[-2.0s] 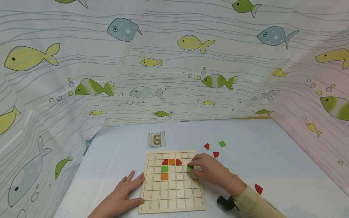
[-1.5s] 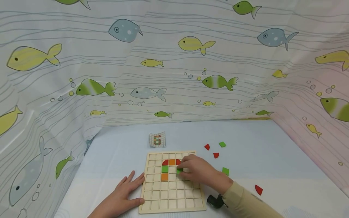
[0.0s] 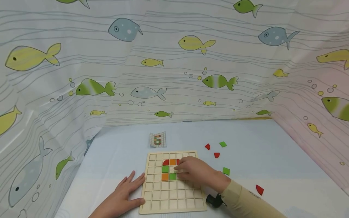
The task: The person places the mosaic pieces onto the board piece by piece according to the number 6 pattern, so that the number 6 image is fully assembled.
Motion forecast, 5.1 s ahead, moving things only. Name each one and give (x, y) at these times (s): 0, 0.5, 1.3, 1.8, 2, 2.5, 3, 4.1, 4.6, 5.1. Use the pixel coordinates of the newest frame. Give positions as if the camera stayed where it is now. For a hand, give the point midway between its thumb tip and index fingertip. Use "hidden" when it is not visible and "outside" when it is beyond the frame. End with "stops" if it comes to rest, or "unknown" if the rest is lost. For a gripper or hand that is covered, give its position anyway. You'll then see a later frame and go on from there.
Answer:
red quarter-circle tile: (217, 155) (217, 155) (217, 154) (217, 155) (217, 156) (215, 155) (207, 156) (183, 173) (180, 176) (179, 177)
right hand: (173, 174) (195, 162) (213, 158) (214, 158) (214, 159) (211, 157) (203, 159) (178, 176) (174, 180) (175, 179)

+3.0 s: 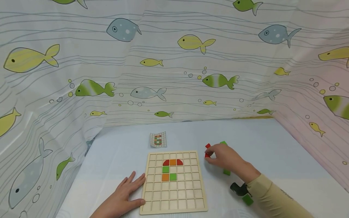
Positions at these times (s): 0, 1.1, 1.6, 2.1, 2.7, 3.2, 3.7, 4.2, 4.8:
red quarter-circle tile: (207, 156) (183, 173) (180, 176) stops
right hand: (203, 159) (179, 176) (175, 180) (175, 180) (200, 173) (217, 171) (223, 172) (224, 174) (221, 174)

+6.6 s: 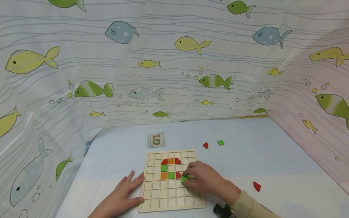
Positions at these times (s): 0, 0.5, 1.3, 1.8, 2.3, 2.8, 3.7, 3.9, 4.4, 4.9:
red quarter-circle tile: (257, 187) (257, 187) (257, 187) (257, 187) (257, 187) (257, 187) (257, 187) (257, 187) (251, 183) (241, 178)
right hand: (181, 182) (176, 183) (175, 187) (188, 183) (202, 183) (211, 183) (240, 174) (248, 176) (248, 183) (237, 180)

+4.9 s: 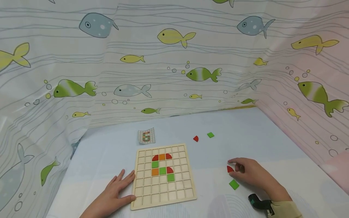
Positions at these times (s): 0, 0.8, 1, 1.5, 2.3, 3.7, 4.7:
red quarter-circle tile: (230, 170) (227, 169) (228, 170) (226, 170) (197, 171) (170, 185) (170, 186)
right hand: (226, 171) (223, 172) (223, 174) (220, 173) (192, 176) (165, 189) (207, 176)

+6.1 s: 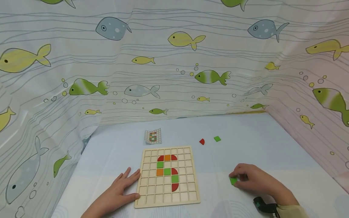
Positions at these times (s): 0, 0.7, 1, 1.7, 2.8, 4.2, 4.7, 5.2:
green square tile: (233, 180) (229, 174) (221, 171) (192, 171) (167, 189) stops
right hand: (230, 183) (226, 177) (218, 174) (189, 174) (162, 192) (196, 152) (201, 144) (199, 144)

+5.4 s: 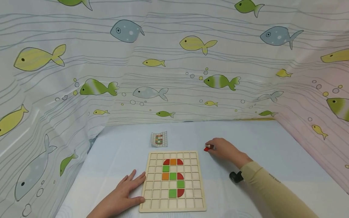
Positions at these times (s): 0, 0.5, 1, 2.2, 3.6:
red quarter-circle tile: (207, 149) (205, 150) (203, 151) (169, 182) (165, 193)
right hand: (205, 150) (205, 152) (202, 154) (167, 185) (180, 171)

